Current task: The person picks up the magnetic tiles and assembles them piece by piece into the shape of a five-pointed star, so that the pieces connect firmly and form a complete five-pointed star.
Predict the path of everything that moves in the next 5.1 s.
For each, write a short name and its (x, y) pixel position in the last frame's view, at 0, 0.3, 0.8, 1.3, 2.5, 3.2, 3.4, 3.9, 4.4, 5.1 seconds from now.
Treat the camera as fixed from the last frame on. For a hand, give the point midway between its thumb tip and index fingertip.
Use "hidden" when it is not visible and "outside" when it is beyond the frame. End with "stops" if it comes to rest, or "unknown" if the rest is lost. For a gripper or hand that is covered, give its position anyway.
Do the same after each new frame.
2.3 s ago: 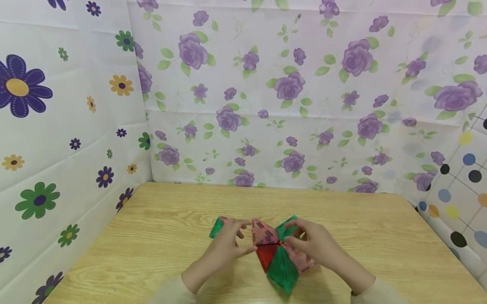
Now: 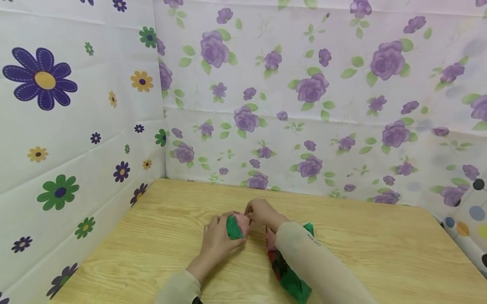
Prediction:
pink and green magnetic tile pyramid: (237, 226) (240, 223) (248, 224) (257, 237) (268, 257) (273, 262) stops
left hand: (237, 224) (237, 216) (234, 217) (242, 236) (251, 260) (257, 264) (258, 264) (258, 266) (259, 264) (253, 235)
right hand: (244, 215) (246, 208) (249, 205) (253, 215) (255, 239) (259, 243) (259, 244) (257, 248) (257, 249) (256, 228)

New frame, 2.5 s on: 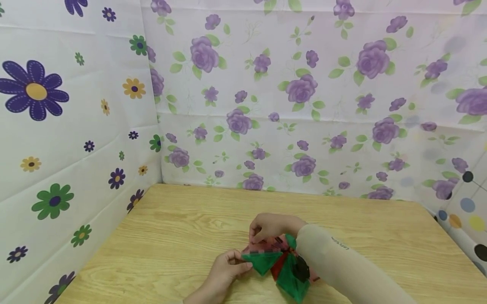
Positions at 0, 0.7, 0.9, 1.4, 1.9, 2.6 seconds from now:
pink and green magnetic tile pyramid: (262, 257) (267, 261) stops
left hand: (246, 260) (252, 264) (254, 264) (254, 266) (254, 264) (248, 236)
right hand: (250, 240) (254, 243) (254, 244) (253, 248) (252, 249) (250, 229)

